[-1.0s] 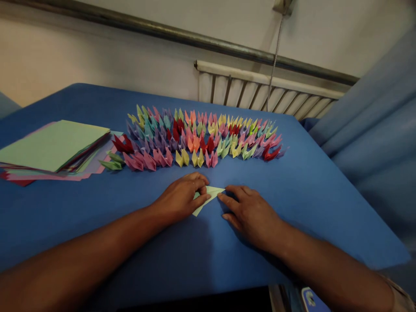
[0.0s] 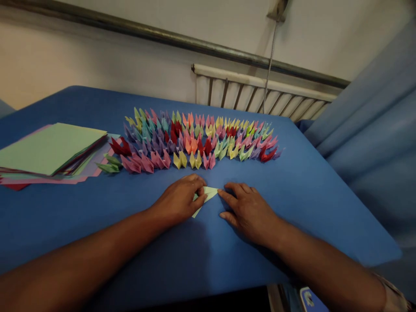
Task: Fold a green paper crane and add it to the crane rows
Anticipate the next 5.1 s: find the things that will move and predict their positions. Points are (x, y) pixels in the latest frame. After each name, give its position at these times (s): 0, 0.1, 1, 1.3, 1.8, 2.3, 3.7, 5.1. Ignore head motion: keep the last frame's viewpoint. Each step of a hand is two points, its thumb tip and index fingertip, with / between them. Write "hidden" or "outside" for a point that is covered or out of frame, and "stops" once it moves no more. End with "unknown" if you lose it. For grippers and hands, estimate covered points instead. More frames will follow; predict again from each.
light green folded origami paper: (205, 197) (205, 197) (200, 199) (193, 201) (193, 200) (196, 200) (198, 183) (211, 176)
left hand: (206, 195)/(202, 200) (205, 195)/(202, 200) (199, 194)/(199, 190) (195, 199)/(195, 188) (192, 204)/(191, 187) (195, 202)/(197, 180) (198, 178)/(195, 184) (201, 204)/(212, 194)
right hand: (222, 214)/(219, 191) (223, 213)/(220, 191) (218, 196)/(216, 181) (205, 192)/(205, 192) (204, 194)/(202, 188) (201, 199)/(200, 183) (205, 181)/(211, 182) (206, 191)/(201, 186)

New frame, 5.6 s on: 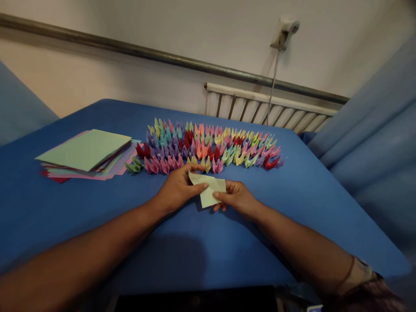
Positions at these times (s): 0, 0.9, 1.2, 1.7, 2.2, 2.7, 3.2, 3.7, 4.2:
left hand: (212, 186)/(207, 170) (197, 177)/(202, 165) (215, 216)/(215, 203) (210, 212)/(214, 201) (209, 204)/(211, 204) (207, 197)/(203, 198) (210, 199)/(208, 200) (212, 195)/(219, 180) (211, 193)/(215, 188)
right hand: (211, 195)/(209, 194) (212, 192)/(215, 190) (215, 194)/(215, 189) (221, 211)/(219, 201) (223, 202)/(222, 203) (225, 203)/(220, 200) (229, 210)/(224, 207) (222, 197)/(222, 190) (224, 202)/(218, 192)

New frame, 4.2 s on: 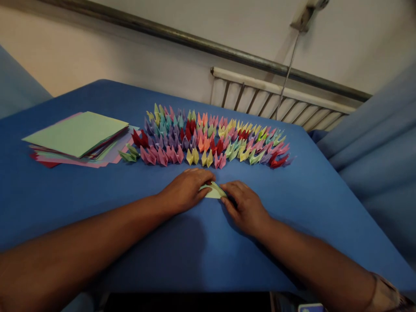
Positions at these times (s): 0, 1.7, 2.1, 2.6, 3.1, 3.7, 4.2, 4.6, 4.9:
right hand: (224, 199)/(218, 188) (214, 195)/(209, 195) (214, 197)/(208, 193) (214, 199)/(206, 193) (213, 199)/(205, 194) (216, 198)/(209, 192) (216, 199)/(209, 185) stops

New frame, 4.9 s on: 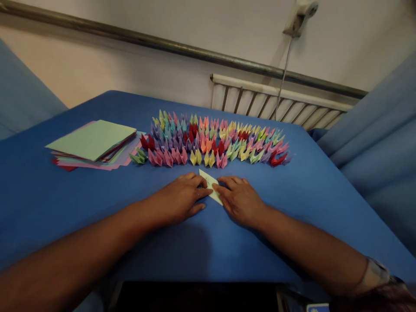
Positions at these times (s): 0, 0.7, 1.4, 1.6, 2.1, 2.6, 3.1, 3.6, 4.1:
light green folded origami paper: (211, 186) (211, 188) (209, 184) (214, 185) (219, 176) (215, 179) (212, 179) (215, 179) (213, 170)
left hand: (205, 206)/(214, 195) (209, 193)/(207, 180) (203, 185)/(203, 184) (207, 183)/(203, 182) (204, 170)/(194, 182) (214, 180)/(211, 181) (212, 176)/(207, 161) (216, 184)/(217, 176) (212, 180)/(212, 163)
right hand: (220, 196)/(213, 184) (222, 190)/(218, 180) (212, 188)/(214, 176) (219, 185)/(217, 174) (228, 180)/(228, 168) (221, 186)/(222, 172) (217, 182)/(217, 185) (221, 180)/(220, 185) (220, 187)/(218, 178)

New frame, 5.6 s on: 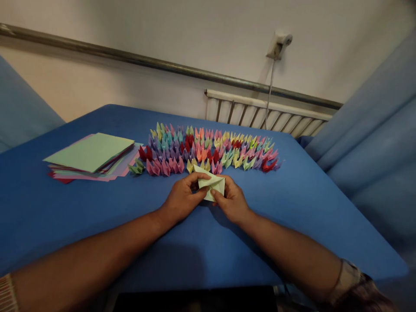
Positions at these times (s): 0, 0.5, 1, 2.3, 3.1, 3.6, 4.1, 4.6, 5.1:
light green folded origami paper: (211, 185) (206, 189) (209, 194) (205, 194) (203, 203) (206, 197) (212, 191) (210, 197) (211, 198)
left hand: (211, 187)/(210, 180) (208, 184)/(206, 183) (209, 187)/(208, 187) (209, 182)/(209, 183) (211, 183)/(210, 182) (215, 190)/(211, 186) (214, 186)/(210, 191) (216, 195)/(209, 198) (216, 199)/(212, 199)
right hand: (209, 192)/(212, 180) (211, 197)/(209, 182) (220, 184)/(215, 190) (214, 187)/(216, 198) (208, 196)/(214, 203) (210, 192)/(217, 200) (214, 186)/(219, 194) (214, 187)/(219, 192) (235, 171)/(224, 185)

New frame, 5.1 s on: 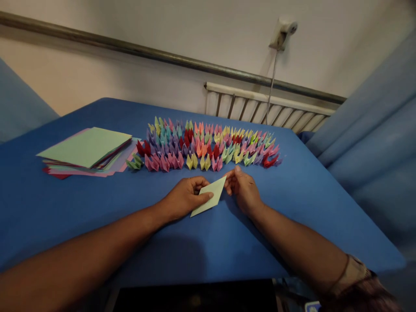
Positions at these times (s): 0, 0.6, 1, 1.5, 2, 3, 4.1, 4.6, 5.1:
light green folded origami paper: (211, 194) (208, 187) (210, 183) (211, 179) (209, 184) (207, 178) (214, 193) stops
left hand: (216, 195)/(212, 195) (211, 189)/(208, 184) (210, 188)/(207, 175) (206, 176)/(203, 173) (210, 184)/(204, 183) (208, 179)/(201, 177) (212, 201)/(215, 196) (214, 194)/(215, 193) (213, 193)/(212, 195)
right hand: (235, 167)/(224, 180) (219, 178)/(224, 186) (219, 179)/(223, 185) (222, 176)/(225, 182) (216, 184)/(220, 185) (222, 177)/(221, 182) (232, 191)/(230, 188) (232, 211)/(221, 196) (228, 214)/(222, 196)

